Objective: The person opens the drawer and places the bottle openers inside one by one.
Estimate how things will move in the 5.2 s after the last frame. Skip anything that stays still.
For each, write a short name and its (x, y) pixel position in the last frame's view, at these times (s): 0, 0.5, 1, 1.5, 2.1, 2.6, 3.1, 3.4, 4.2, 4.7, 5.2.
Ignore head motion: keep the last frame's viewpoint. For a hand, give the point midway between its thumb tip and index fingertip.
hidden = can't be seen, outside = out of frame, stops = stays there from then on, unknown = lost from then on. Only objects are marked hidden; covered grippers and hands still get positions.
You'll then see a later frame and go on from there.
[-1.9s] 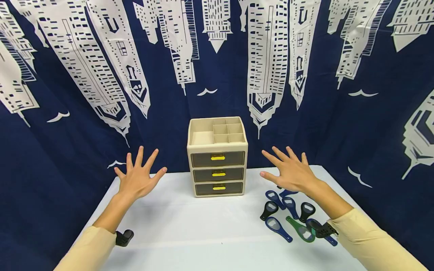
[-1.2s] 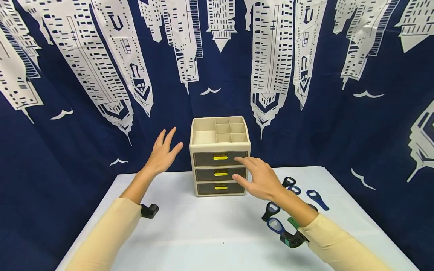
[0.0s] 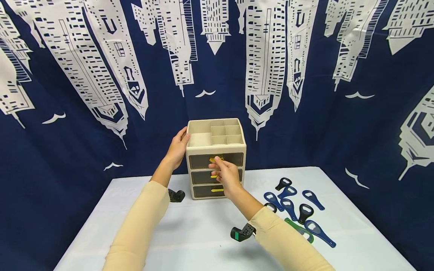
translucent gray top drawer with yellow handle: (216, 160) (216, 162) (216, 164) (217, 166) (217, 169) (217, 171) (217, 173) (217, 175) (218, 180) stops
right hand: (217, 160) (218, 163) (218, 167) (219, 171) (218, 174) (218, 177) (219, 180) (218, 183) (219, 190) (221, 194) (239, 204)

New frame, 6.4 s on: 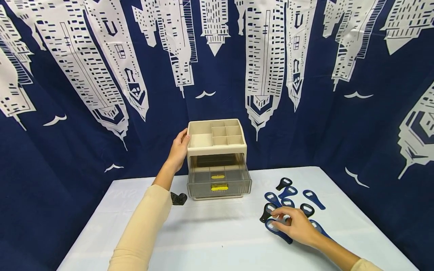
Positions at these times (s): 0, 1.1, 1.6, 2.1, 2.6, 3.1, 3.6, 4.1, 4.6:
blue bottle opener: (278, 230) (277, 227) (278, 225) (280, 206) (275, 183) (245, 157) (214, 165) (210, 171) (210, 171)
right hand: (275, 219) (276, 226) (279, 225) (280, 206) (275, 183) (244, 158) (215, 167) (207, 163) (217, 161)

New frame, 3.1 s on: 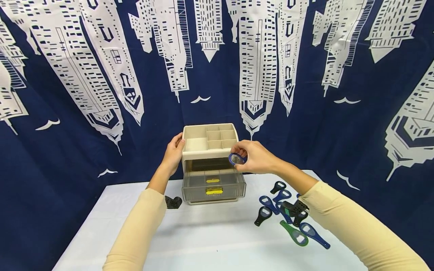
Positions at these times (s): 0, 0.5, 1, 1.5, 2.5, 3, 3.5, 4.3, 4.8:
blue bottle opener: (239, 160) (209, 168) (205, 174) stops
right hand: (239, 161) (210, 170) (202, 166) (212, 164) (258, 178) (265, 189) (265, 201) (266, 219) (266, 213)

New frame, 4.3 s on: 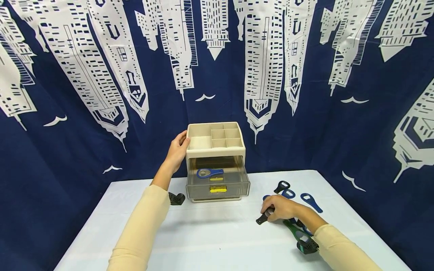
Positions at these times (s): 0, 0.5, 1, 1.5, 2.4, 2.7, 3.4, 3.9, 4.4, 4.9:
black bottle opener: (266, 215) (265, 211) (266, 196) (264, 171) (219, 162) (210, 166) (205, 184) stops
right hand: (269, 219) (270, 213) (273, 200) (269, 175) (224, 163) (216, 168) (208, 169) (217, 166) (233, 164) (249, 167)

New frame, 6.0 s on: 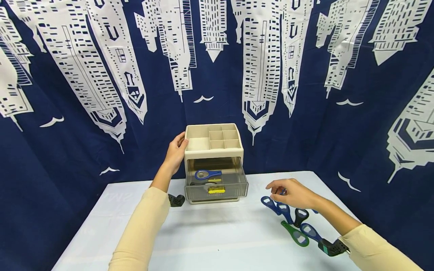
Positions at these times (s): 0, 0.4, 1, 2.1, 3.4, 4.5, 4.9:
green bottle opener: (295, 233) (295, 233) (295, 233) (288, 232) (274, 178) (223, 166) (224, 167)
right hand: (273, 193) (283, 208) (289, 223) (287, 231) (271, 179) (223, 165) (223, 165)

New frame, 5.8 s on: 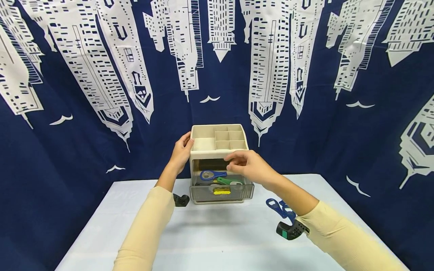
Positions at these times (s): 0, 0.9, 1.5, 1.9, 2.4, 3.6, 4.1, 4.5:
translucent gray top drawer with yellow handle: (222, 185) (222, 185) (222, 182) (221, 181) (221, 178) (220, 172) (220, 167) (219, 165)
right hand: (231, 165) (220, 200) (222, 191) (222, 189) (222, 184) (222, 174) (221, 170) (221, 167)

